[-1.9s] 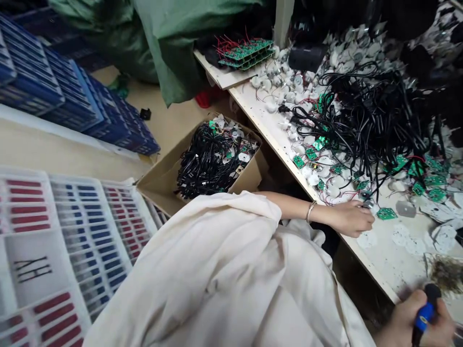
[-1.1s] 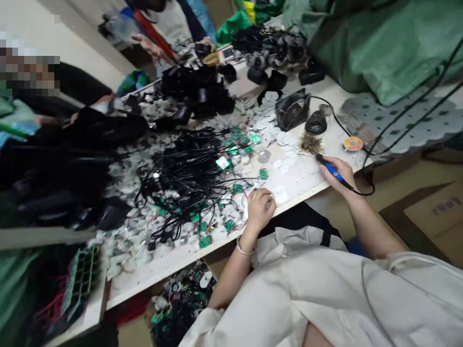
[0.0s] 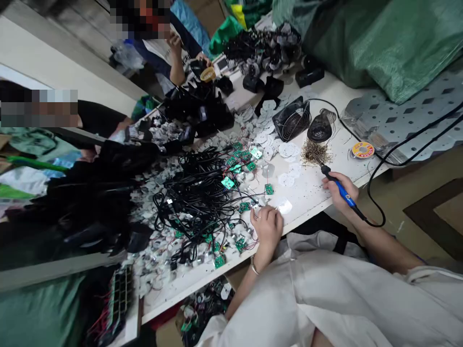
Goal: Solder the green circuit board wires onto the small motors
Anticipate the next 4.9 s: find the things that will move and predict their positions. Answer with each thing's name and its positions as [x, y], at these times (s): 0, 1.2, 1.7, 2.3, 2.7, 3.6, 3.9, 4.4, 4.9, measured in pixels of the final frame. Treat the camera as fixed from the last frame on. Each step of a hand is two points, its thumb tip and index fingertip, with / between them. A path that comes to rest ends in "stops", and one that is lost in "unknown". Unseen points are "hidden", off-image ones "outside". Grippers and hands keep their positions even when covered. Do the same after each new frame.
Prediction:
blue soldering iron: [339, 185] [323, 193] [328, 192] [329, 188] [331, 188] [301, 186] [299, 192] [305, 196] [298, 203]
white hexagonal LED plate: [285, 180] [285, 180] [285, 180] [285, 180] [285, 180] [289, 183] [289, 192] [292, 197] [287, 199]
left hand: [277, 211]/[279, 212] [276, 215]/[278, 214] [270, 219]/[272, 220] [257, 227]/[259, 226] [259, 225]/[260, 224] [265, 191]/[268, 192] [268, 200]/[269, 200] [283, 196]/[283, 197] [282, 205]/[283, 207]
right hand: [328, 181]/[328, 173] [314, 188]/[311, 181] [319, 189]/[316, 183] [321, 189]/[318, 182] [322, 188]/[320, 180] [295, 188]/[288, 182] [293, 197]/[286, 190] [299, 196]/[293, 190] [289, 200]/[286, 199]

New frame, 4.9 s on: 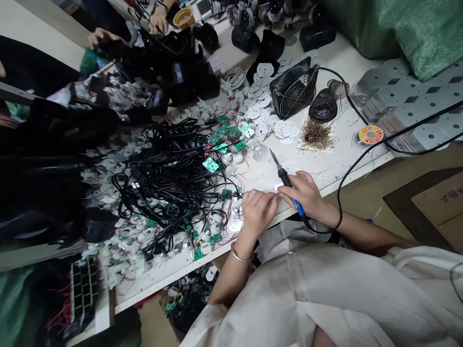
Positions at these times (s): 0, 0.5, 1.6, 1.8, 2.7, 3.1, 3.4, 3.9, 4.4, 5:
blue soldering iron: [292, 195] [290, 196] [305, 191] [317, 187] [322, 191] stops
right hand: [282, 191]/[279, 189] [279, 195]/[278, 195] [304, 203]/[292, 185] [318, 192]/[303, 180] unknown

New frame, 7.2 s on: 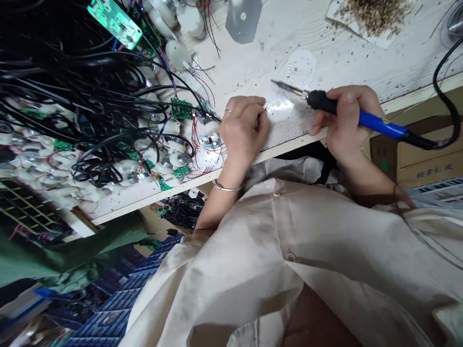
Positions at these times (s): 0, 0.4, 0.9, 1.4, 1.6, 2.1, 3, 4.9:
blue soldering iron: [351, 112] [299, 120] [293, 140] [286, 131] [294, 137] [292, 133] [296, 131] hidden
white hexagonal LED plate: [279, 106] [276, 114] [270, 116] [264, 119] [272, 122] [270, 116] [272, 114] [279, 111]
small white motor with wires: hidden hidden hidden hidden hidden [213, 67] [238, 92] [243, 93]
left hand: [263, 110]/[266, 115] [265, 111]/[267, 113] [250, 123]/[247, 124] [211, 74]/[196, 87] [221, 83]/[198, 94] [219, 50]/[218, 53] [230, 91]/[244, 71] [265, 123]/[266, 126]
right hand: [340, 96]/[326, 99] [287, 125]/[278, 109] [280, 136]/[270, 125] [280, 133]/[272, 119] [281, 132]/[273, 120] [282, 132]/[276, 118] [284, 129]/[280, 114] unknown

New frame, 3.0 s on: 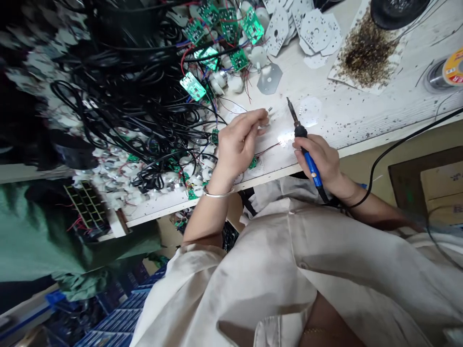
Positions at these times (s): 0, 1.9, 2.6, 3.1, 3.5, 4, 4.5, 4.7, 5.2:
blue soldering iron: [306, 153] hidden [350, 151] [344, 153] [343, 154] [341, 154] [349, 153] [364, 151] [441, 123]
left hand: [256, 125]/[267, 112] [280, 147]/[281, 149] [282, 144]/[284, 148] stops

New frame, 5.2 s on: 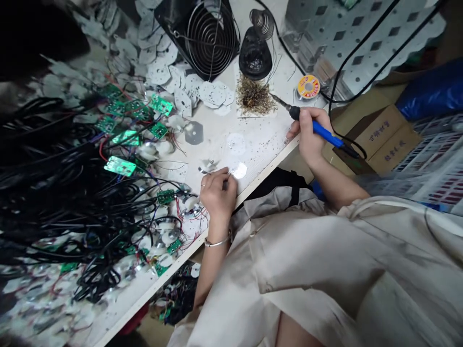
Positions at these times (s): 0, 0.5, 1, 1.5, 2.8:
blue soldering iron: [314, 125] [298, 114] [291, 113] [293, 111] [276, 164]
left hand: [229, 176]/[233, 179] [230, 177]/[233, 175] [229, 174]/[231, 173] [225, 172]/[225, 172] [234, 175]/[235, 177]
right hand: [302, 114]/[298, 116] [287, 99]/[283, 104] [278, 100]/[279, 103] [281, 99]/[280, 103] [258, 160]/[262, 166]

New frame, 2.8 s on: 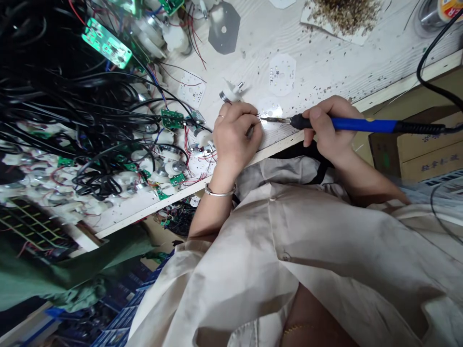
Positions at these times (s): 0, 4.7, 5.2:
left hand: [259, 120]/[259, 124] [229, 183]/[217, 163] [215, 165]/[207, 151]

